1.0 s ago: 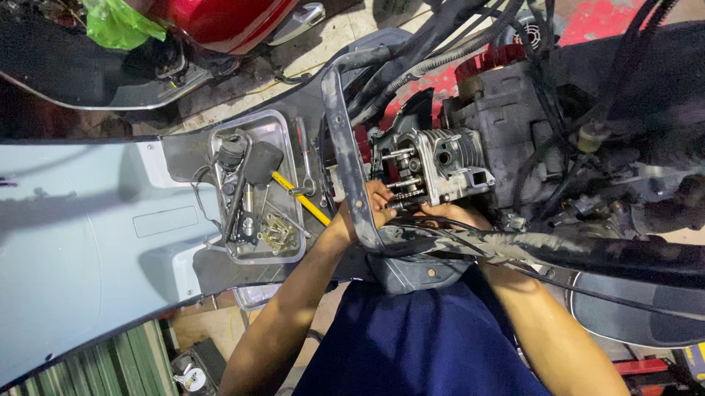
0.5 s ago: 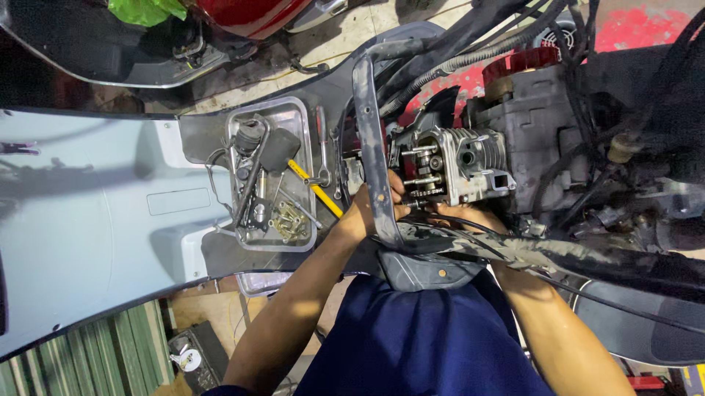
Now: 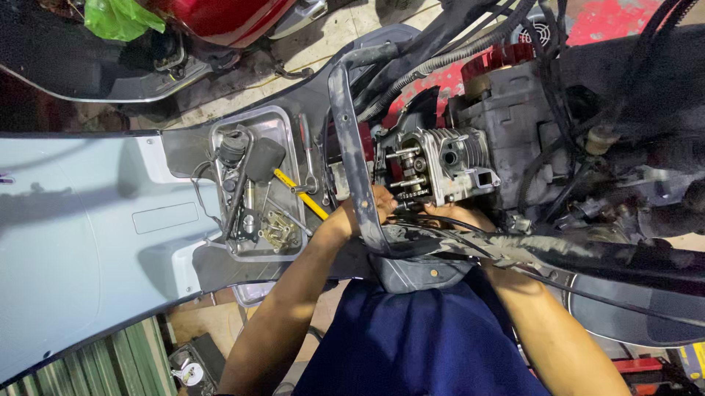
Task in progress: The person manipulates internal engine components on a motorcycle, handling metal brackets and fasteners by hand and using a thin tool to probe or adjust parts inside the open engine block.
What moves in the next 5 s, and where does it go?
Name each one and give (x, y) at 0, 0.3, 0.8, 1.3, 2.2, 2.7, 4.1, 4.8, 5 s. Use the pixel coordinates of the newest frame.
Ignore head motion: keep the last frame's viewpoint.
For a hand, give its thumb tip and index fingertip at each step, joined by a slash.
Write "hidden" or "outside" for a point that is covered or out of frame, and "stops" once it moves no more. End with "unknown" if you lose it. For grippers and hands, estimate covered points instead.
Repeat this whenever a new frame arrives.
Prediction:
left hand: (398, 211)/(390, 204) (399, 213)/(387, 196) (393, 203)/(391, 200) (399, 212)/(390, 189) (397, 204)/(393, 201) (400, 213)/(395, 202) (400, 212)/(392, 200) (403, 202)/(386, 217) (401, 208)/(381, 214)

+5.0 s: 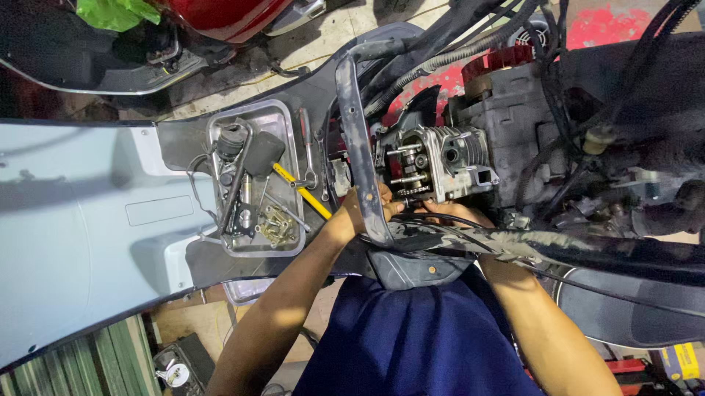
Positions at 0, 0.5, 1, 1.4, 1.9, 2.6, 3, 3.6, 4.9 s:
left hand: (399, 207)/(379, 212) (406, 210)/(380, 206) (402, 211)/(385, 216) (401, 210)/(387, 200) (405, 212)/(390, 213) (402, 208)/(380, 220) (399, 212)/(383, 214) (408, 212)/(381, 218) (235, 186)/(221, 173)
right hand: (432, 202)/(417, 210) (429, 203)/(417, 212) (429, 200)/(416, 210) (427, 201)/(414, 210) (429, 202)/(415, 211) (430, 198)/(419, 207) (432, 197)/(418, 210) (431, 201)/(419, 211) (456, 178)/(449, 188)

